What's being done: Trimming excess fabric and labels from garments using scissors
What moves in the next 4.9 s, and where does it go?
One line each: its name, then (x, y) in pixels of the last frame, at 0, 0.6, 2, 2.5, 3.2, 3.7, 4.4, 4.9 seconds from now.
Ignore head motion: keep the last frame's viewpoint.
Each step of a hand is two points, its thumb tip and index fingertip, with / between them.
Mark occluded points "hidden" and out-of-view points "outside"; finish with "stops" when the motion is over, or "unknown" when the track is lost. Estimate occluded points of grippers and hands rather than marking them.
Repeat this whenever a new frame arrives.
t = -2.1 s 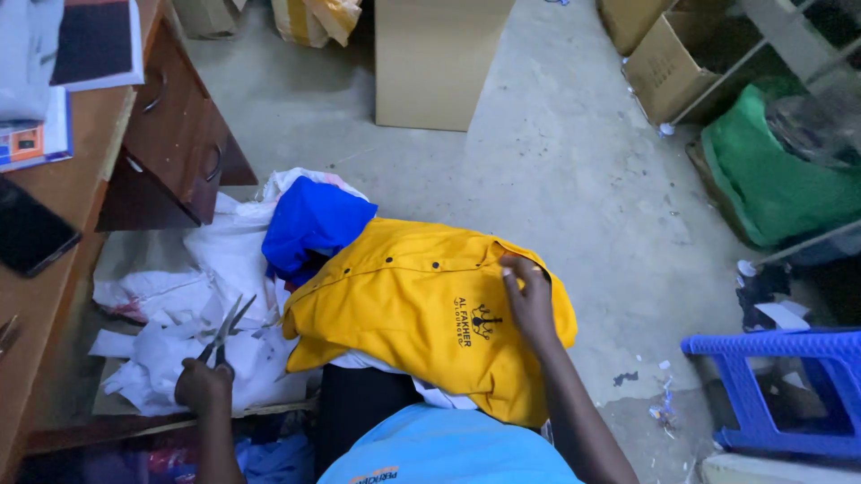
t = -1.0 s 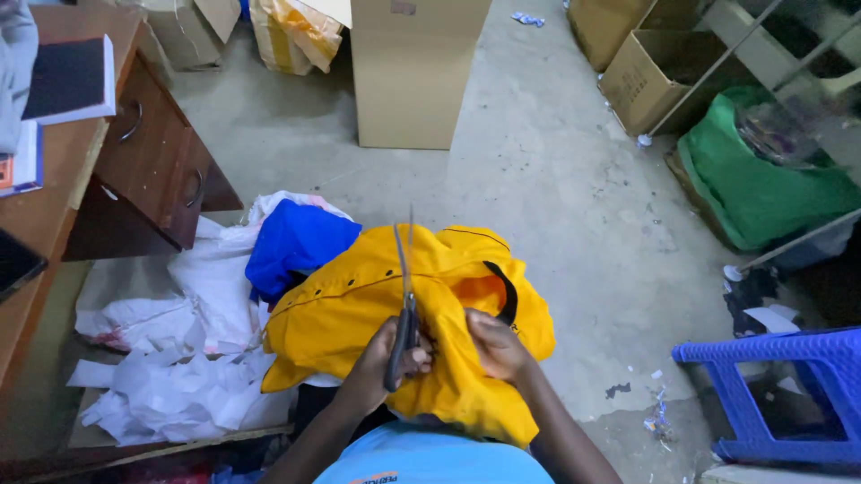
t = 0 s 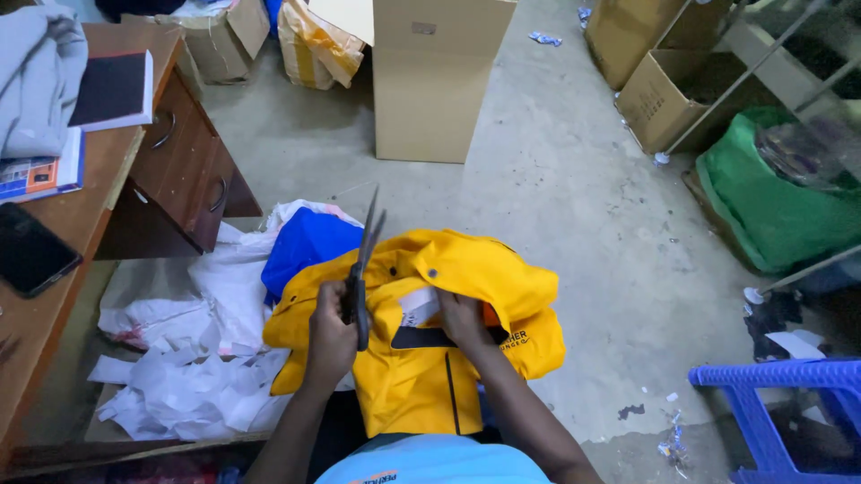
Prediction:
black-handled scissors: (359, 276) (409, 305) (359, 280) (286, 286) (337, 311) (336, 299) (369, 295) (399, 361)
yellow embroidered shirt: (410, 316) (399, 315) (378, 299) (377, 304) (361, 293) (372, 305) (381, 295) (375, 292)
white embroidery backing piece: (418, 307) (423, 335) (426, 311) (398, 300) (401, 313) (405, 312) (454, 283) (441, 271)
left hand: (367, 316)/(351, 298) (406, 346)/(393, 326) (388, 305)/(367, 290) (360, 311)/(335, 297) (372, 339)/(356, 328) (363, 315)/(345, 317) (383, 317)/(381, 320) (391, 409)/(395, 418)
right hand: (438, 277)/(437, 285) (434, 309)/(435, 293) (440, 306)/(449, 291) (453, 283)/(463, 268) (418, 322)/(429, 322) (429, 303)/(431, 322) (458, 277)/(444, 288) (449, 261)/(449, 273)

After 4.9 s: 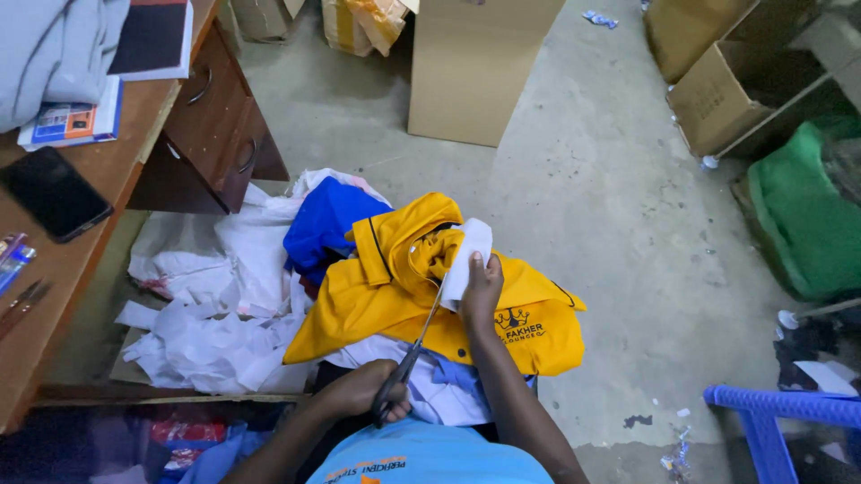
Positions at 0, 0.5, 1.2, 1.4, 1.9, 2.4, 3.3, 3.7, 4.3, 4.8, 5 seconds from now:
black-handled scissors: (414, 350) (417, 336) (380, 311) (369, 322) (372, 341) (404, 316) (414, 305) (416, 304) (385, 303) (395, 261) (336, 244)
yellow embroidered shirt: (397, 276) (382, 272) (381, 260) (383, 264) (381, 273) (394, 256) (387, 262) (388, 262) (398, 259) (377, 265) (393, 259)
white embroidery backing piece: (467, 262) (451, 268) (446, 283) (436, 295) (473, 288) (481, 289) (469, 300) (465, 302) (475, 320) (424, 301) (449, 307)
left hand: (402, 396)/(404, 405) (418, 371)/(417, 369) (350, 336)/(343, 322) (331, 320)/(324, 317) (334, 370)/(337, 353) (381, 355)/(375, 337) (382, 336)/(380, 321) (388, 336)/(386, 318) (339, 308)/(346, 299) (408, 302)/(387, 278) (370, 283)/(351, 258)
right hand: (476, 252)/(475, 265) (448, 277)/(456, 295) (463, 271)/(452, 266) (448, 274)/(440, 263) (475, 284)/(470, 280) (483, 283)/(480, 282) (465, 292)/(472, 307) (461, 293)/(463, 302) (472, 273)/(470, 286) (413, 289)/(411, 306) (443, 291)/(440, 306)

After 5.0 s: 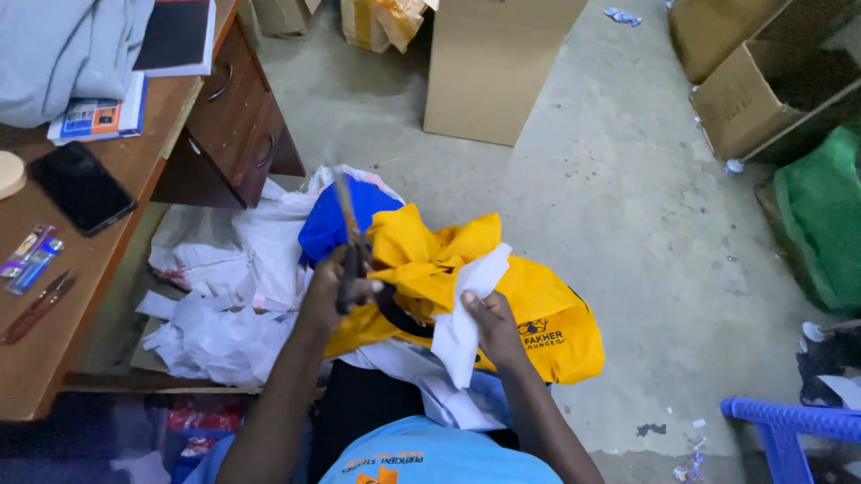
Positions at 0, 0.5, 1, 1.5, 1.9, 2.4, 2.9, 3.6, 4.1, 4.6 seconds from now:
black-handled scissors: (354, 245) (402, 357) (398, 362) (393, 362) (381, 366) (371, 345) (385, 354) (414, 247) outside (339, 325)
yellow embroidered shirt: (410, 262) (404, 282) (405, 283) (392, 286) (388, 284) (389, 281) (388, 281) (391, 285) (213, 389) outside
white embroidery backing piece: (465, 312) (480, 317) (488, 329) (462, 341) (436, 340) (420, 370) (426, 363) (438, 393) (483, 369) (379, 383)
left hand: (387, 285)/(368, 259) (390, 396)/(373, 383) (372, 403)/(369, 380) (360, 399)/(359, 380) (353, 410)/(348, 394) (339, 381)/(340, 370) (353, 387)/(352, 373) (398, 265)/(381, 254) (16, 409)/outside (345, 341)/(340, 336)
right hand: (460, 296)/(457, 311) (471, 295)/(475, 311) (474, 319)/(478, 325) (435, 353)/(432, 339) (413, 360)/(421, 336) (455, 328)/(440, 332) (424, 351)/(432, 359) (453, 348)/(450, 366) (502, 300)/(512, 324) (391, 319)/(388, 335)

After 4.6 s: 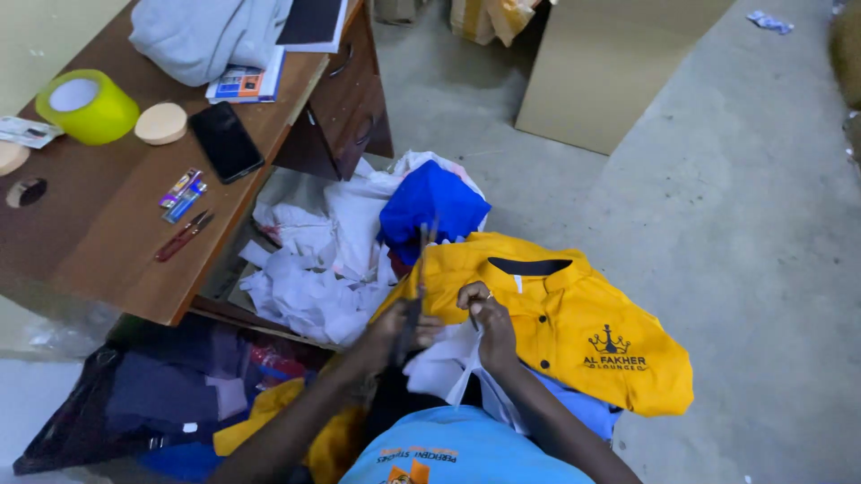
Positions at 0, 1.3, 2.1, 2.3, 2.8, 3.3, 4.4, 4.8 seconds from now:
black-handled scissors: (417, 298) (531, 268) (546, 288) (585, 298) (488, 220) (556, 365) (520, 249) (496, 232)
yellow embroidered shirt: (552, 320) (533, 285) (512, 289) (498, 284) (502, 287) (507, 274) (487, 279) (478, 282)
white embroidery backing piece: hidden hidden hidden hidden (601, 257) (609, 231) (574, 276) (548, 266)
left hand: (421, 315)/(416, 309) (540, 273)/(533, 292) (535, 324)/(527, 293) (560, 307)/(560, 288) (552, 256)/(539, 243) (558, 393)/(558, 375) (538, 290)/(516, 270) (531, 282)/(538, 254)
right hand: (473, 302)/(466, 317) (525, 336)/(529, 324) (578, 307)/(567, 294) (575, 311)/(559, 302) (601, 305)/(586, 294) (653, 361)/(639, 348) (620, 324)/(662, 301) (584, 342)/(585, 304)

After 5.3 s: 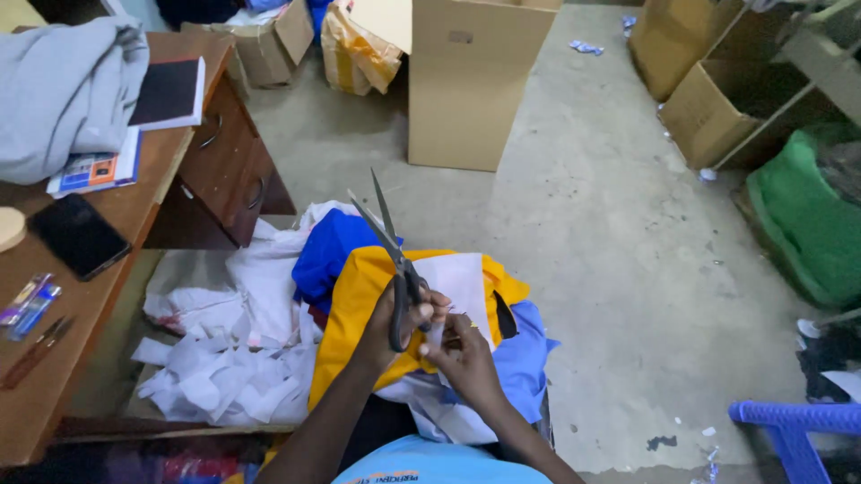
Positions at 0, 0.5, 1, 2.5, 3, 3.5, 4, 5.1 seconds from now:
black-handled scissors: (401, 263) (442, 386) (445, 386) (464, 316) (425, 315) (415, 341) (422, 342) (419, 326)
yellow embroidered shirt: (383, 309) (405, 303) (413, 296) (399, 305) (416, 287) stops
white embroidery backing piece: (451, 293) (503, 270) (528, 253) (493, 286) (495, 309) (521, 304) (504, 315) (501, 337)
left hand: (430, 310)/(425, 296) (418, 431)/(411, 421) (426, 428)/(424, 422) (466, 359)/(466, 353) (388, 333)/(387, 316) (382, 368)/(384, 335) (390, 374)/(385, 352) (370, 350)/(377, 334)
right hand: (422, 351)/(441, 328) (502, 283)/(490, 280) (525, 268)/(519, 285) (482, 319)/(478, 314) (544, 265)/(502, 293) (530, 291)/(520, 276) (510, 311)/(512, 282) (523, 321)/(504, 298)

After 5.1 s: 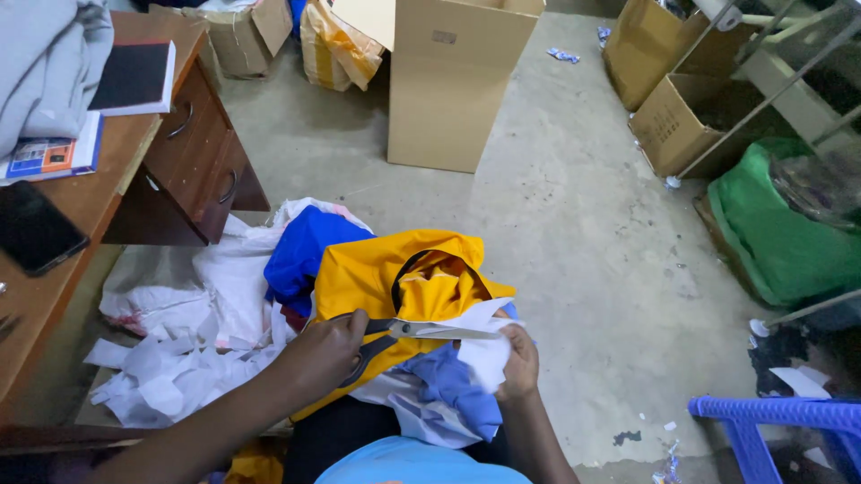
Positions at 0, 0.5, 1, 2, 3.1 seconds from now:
black-handled scissors: (401, 328) (380, 341) (393, 345) (413, 294) (401, 382)
yellow embroidered shirt: (397, 289) (403, 283) (394, 289) (385, 308) (376, 305)
white embroidery backing piece: (482, 339) (478, 340) (452, 362) (494, 377) (465, 335)
left hand: (350, 353)/(358, 337) (344, 372)/(339, 356) (353, 375)/(349, 358) (450, 331)/(438, 327) (374, 436)/(369, 424)
right hand: (504, 323)/(485, 301) (483, 316)/(481, 315) (452, 341)/(451, 330) (508, 345)/(499, 342) (469, 312)/(459, 315)

